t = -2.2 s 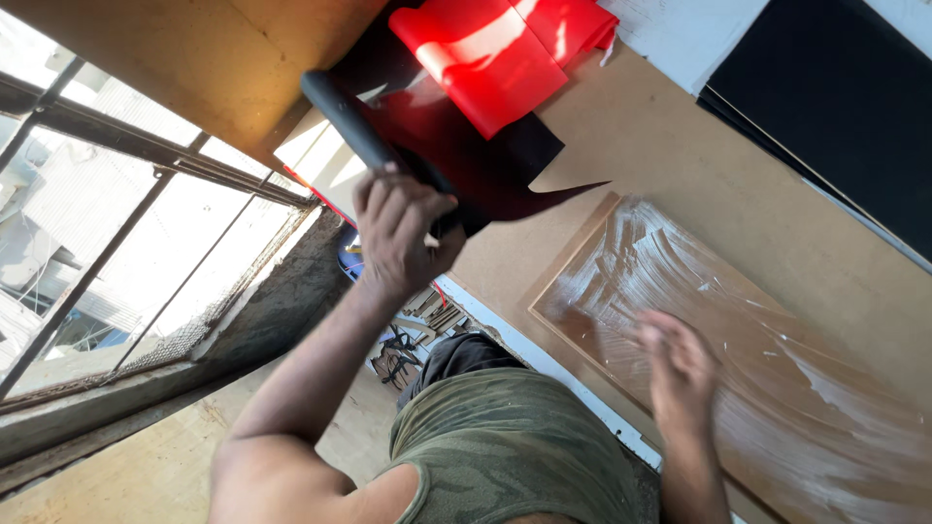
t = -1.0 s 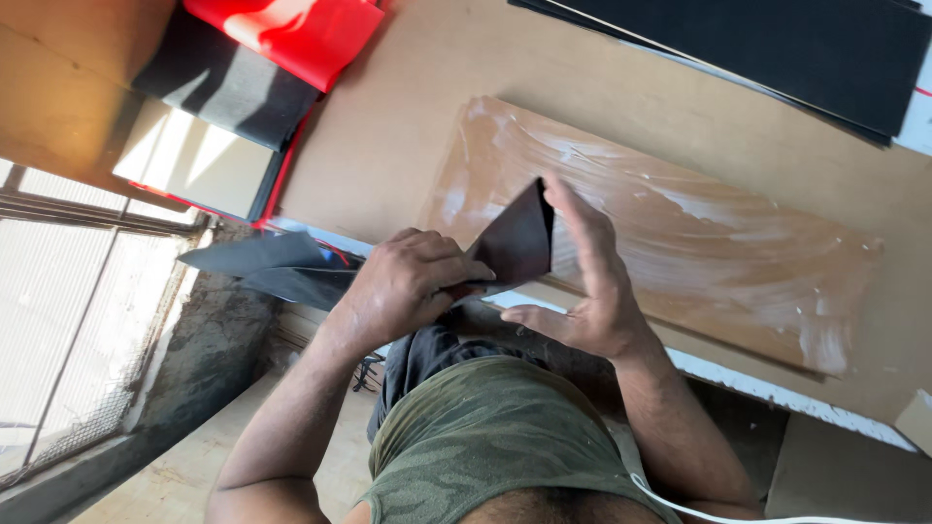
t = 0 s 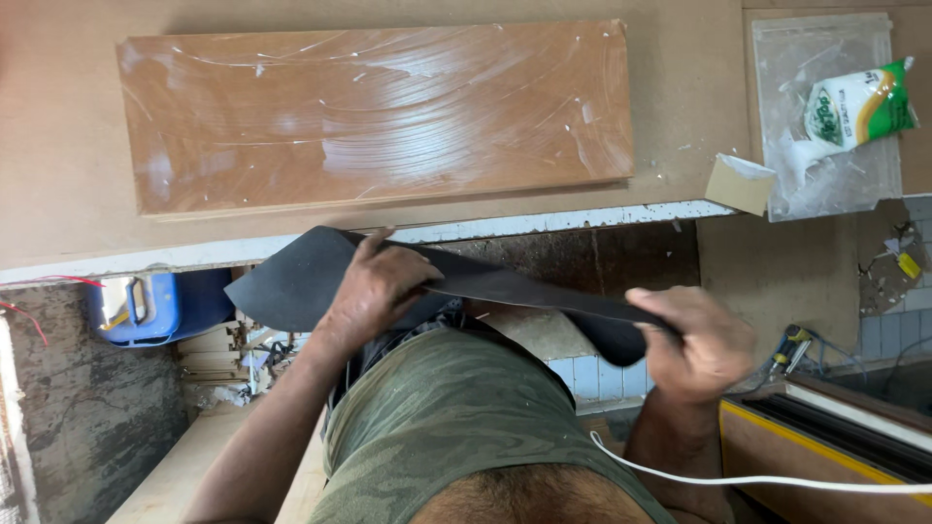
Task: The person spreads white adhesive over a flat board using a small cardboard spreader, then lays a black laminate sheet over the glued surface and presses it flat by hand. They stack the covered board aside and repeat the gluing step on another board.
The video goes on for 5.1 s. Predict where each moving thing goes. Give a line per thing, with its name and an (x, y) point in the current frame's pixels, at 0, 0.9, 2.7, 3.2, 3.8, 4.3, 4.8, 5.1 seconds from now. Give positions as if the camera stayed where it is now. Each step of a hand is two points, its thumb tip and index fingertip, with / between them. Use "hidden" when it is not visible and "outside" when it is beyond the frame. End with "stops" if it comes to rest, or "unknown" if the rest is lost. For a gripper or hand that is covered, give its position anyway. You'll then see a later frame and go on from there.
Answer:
black laminate sheet: (459, 279) (404, 224) (387, 137) (407, 137) (414, 140) (419, 140) (426, 133) (440, 134)
left hand: (426, 296)/(430, 270) (122, 189)/(126, 184) (162, 67)/(146, 71) (196, 155)/(189, 157) (184, 212)/(189, 217) (189, 215)/(181, 214) (202, 210)/(175, 187) (301, 143)/(269, 115)
right hand: (649, 300)/(650, 290) (670, 170)/(666, 174) (635, 56)/(639, 59) (647, 143)/(656, 144) (655, 177)/(661, 179) (660, 177)/(665, 181) (626, 144)/(656, 123) (333, 150)/(360, 82)

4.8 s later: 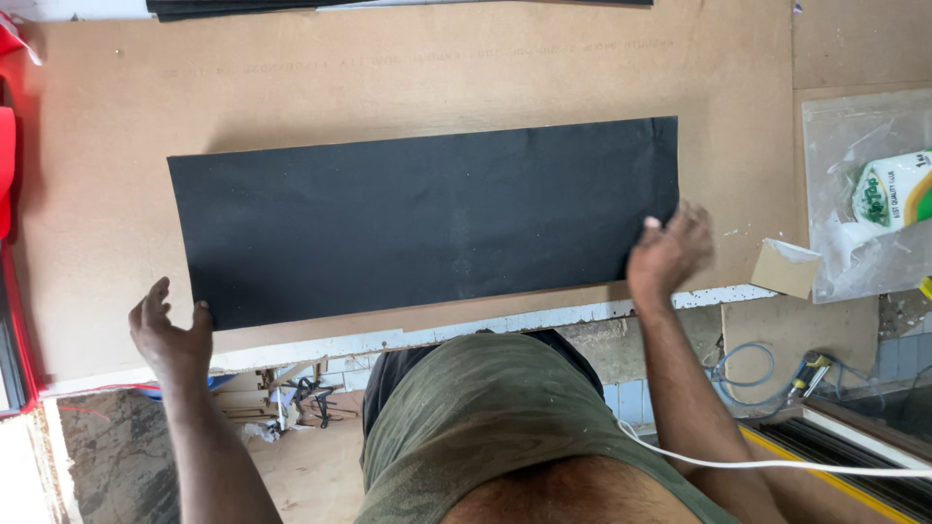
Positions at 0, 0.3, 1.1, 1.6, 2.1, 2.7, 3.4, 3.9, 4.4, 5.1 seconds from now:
black laminate sheet: (430, 218) (458, 212) (445, 217) (459, 213) (418, 215) (440, 220) (351, 239) (357, 240) (442, 213) (562, 210)
left hand: (202, 302)/(173, 280) (300, 233)/(266, 204) (316, 227)/(279, 198) (323, 227)/(282, 199) (523, 251)/(480, 192) (292, 249)/(224, 223) (260, 276)/(198, 241) (270, 278)/(202, 241) (267, 259)/(204, 231) (539, 295)/(517, 234)
right hand: (639, 223)/(671, 204) (334, 254)/(360, 175) (533, 165)/(600, 129) (612, 204)/(678, 183) (638, 207)/(693, 195) (643, 212)/(703, 199) (226, 251)/(204, 170) (167, 231)/(145, 155) (510, 168)/(560, 114) (644, 154)/(716, 124)

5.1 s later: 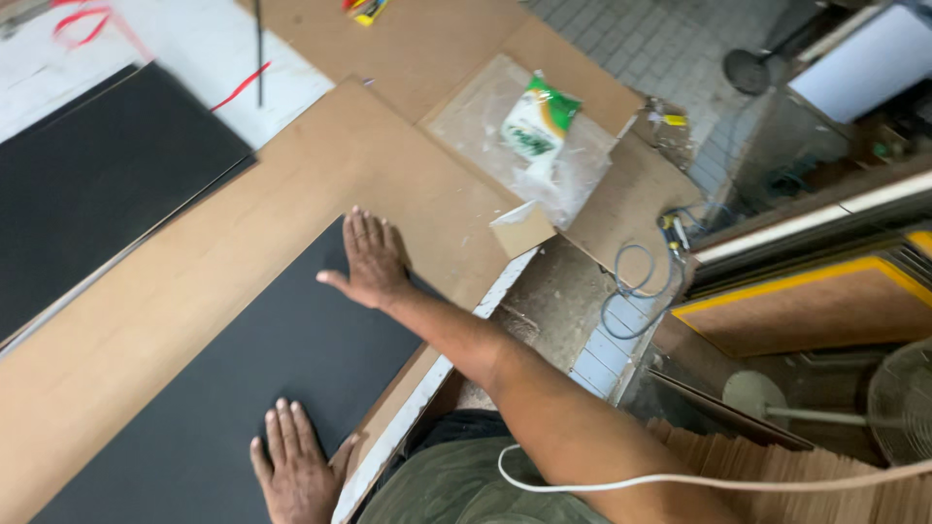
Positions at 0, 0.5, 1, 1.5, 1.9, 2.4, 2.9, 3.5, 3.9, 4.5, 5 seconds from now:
black laminate sheet: (248, 400) (284, 373) (195, 490) (123, 478) outside (231, 131) stops
long tan board: hidden (244, 426) (244, 426) (244, 426) (244, 426) (244, 426) (244, 426) (244, 426) (244, 426) (230, 452) (254, 416)
small cardboard spreader: (521, 229) (521, 229) (521, 229) (521, 229) (521, 229) (521, 229) (528, 232) (549, 182) (538, 195) (436, 344) (298, 501)
left hand: (352, 438)/(292, 409) (360, 428)/(303, 399) (281, 488)/(202, 521) outside outside (198, 304)/(180, 302) (311, 324)/(298, 323) (308, 366)/(299, 367) (253, 453)/(247, 453) outside outside
right hand: (318, 275)/(350, 212) (441, 313)/(469, 277) (453, 304)/(452, 307) (416, 277)/(400, 287) (500, 288)/(467, 291) (562, 331)/(554, 332) (523, 239)/(541, 242) (566, 194)/(554, 178) (555, 208)/(543, 195) (448, 362)/(439, 348) (333, 496)/(300, 491)

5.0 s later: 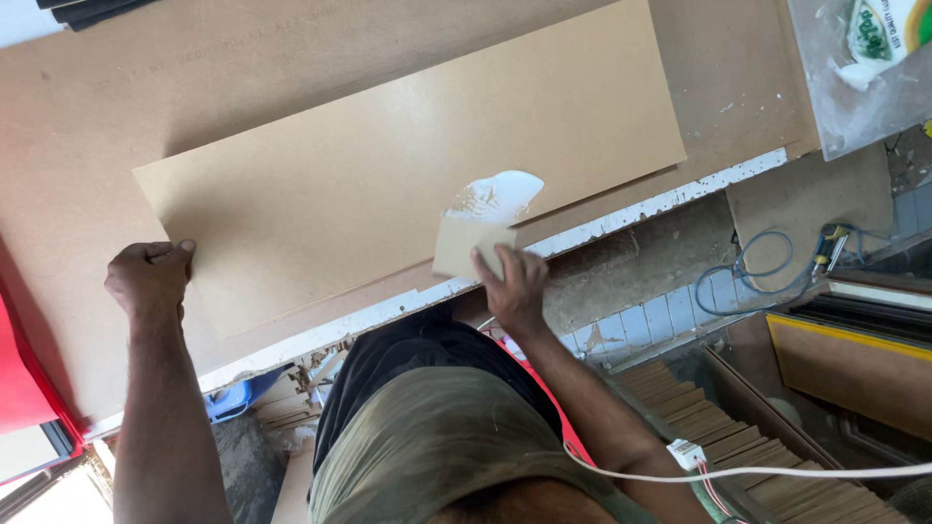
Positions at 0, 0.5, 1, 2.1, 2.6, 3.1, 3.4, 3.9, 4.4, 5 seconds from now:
long tan board: (415, 167) (429, 170) (447, 183) (402, 166) (393, 185) (395, 172) (405, 170) (420, 162) stops
small cardboard spreader: (472, 249) (403, 230) (193, 359) (637, 220) (600, 200) (521, 192) (631, 111) (284, 277) (217, 287) (313, 288)
left hand: (190, 242)/(179, 253) (197, 245)/(181, 251) (213, 242)/(196, 246) (209, 238)/(187, 243) (204, 231)/(197, 257) (201, 240)/(188, 255) (203, 239)/(190, 253) (206, 237)/(194, 244) (202, 237)/(189, 246) (189, 234)/(180, 238)
right hand: (498, 263)/(481, 241) (426, 273)/(419, 246) (245, 358)/(232, 342) (640, 240)/(637, 227) (611, 220)/(605, 199) (544, 223)/(543, 206) (619, 147)/(623, 130) (330, 281)/(321, 273) (266, 304)/(245, 286) (344, 312)/(341, 298)

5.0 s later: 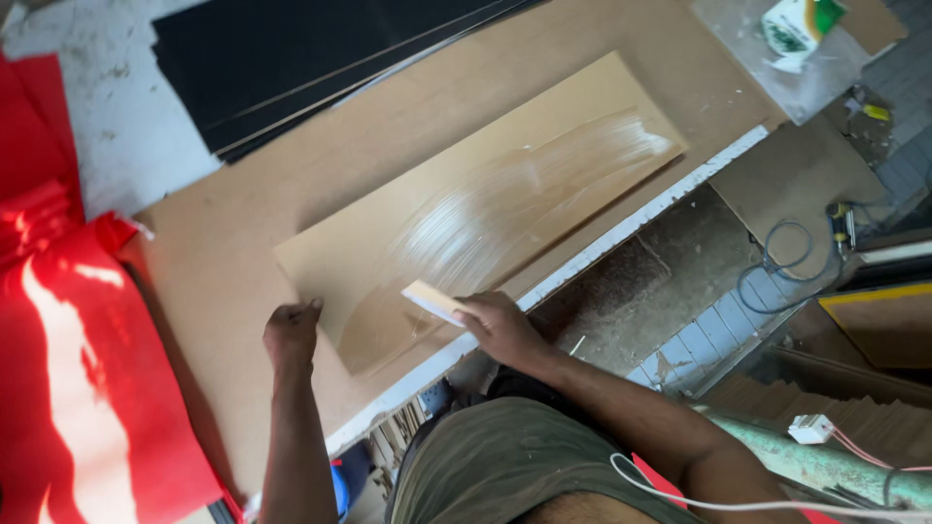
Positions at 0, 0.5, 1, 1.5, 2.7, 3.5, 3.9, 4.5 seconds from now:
long tan board: (481, 211) (416, 166) (472, 113) (495, 83) (513, 165) (493, 132) (528, 247) (486, 229)
small cardboard spreader: (435, 303) (782, 165) (805, 43) (762, 95) (533, 263) (702, 241) (766, 158) (678, 127)
left hand: (318, 297)/(307, 307) (339, 237)/(318, 221) (530, 271)/(532, 281) (517, 230)/(507, 227) (486, 237)/(475, 208) (595, 274)/(592, 236) (481, 342)/(399, 294) (425, 372)/(326, 362)
right hand: (462, 320)/(455, 311) (784, 178)/(776, 174) (808, 67)/(819, 43) (776, 99)/(762, 101) (562, 265)/(556, 259) (725, 246)/(705, 242) (785, 164)/(771, 161) (701, 127)/(687, 123)

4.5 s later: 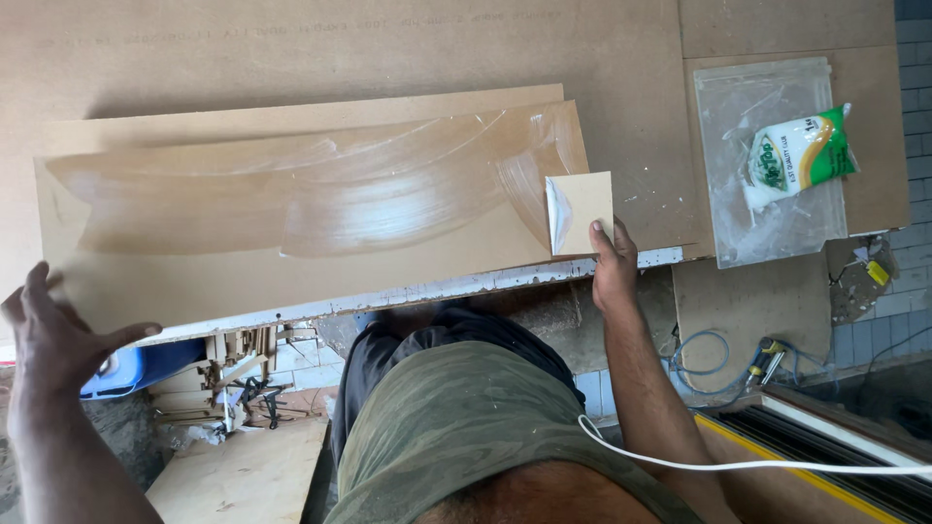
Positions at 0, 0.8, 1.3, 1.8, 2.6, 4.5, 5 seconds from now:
long tan board: (320, 215) (301, 185) (315, 181) (315, 183) (311, 182) hidden (335, 194)
small cardboard spreader: (580, 213) (550, 202) (561, 184) (566, 203) (318, 197) (604, 177) (755, 203)
left hand: (153, 338)/(28, 281) (190, 252)/(135, 205) (147, 300)/(64, 250) (150, 307)/(59, 246) (161, 302)/(53, 242) unknown
right hand: (597, 227)/(594, 212) (562, 210)/(578, 189) (566, 227)/(572, 206) (552, 237)/(555, 225) (330, 233)/(328, 224) (609, 214)/(609, 204) (760, 232)/(769, 212)

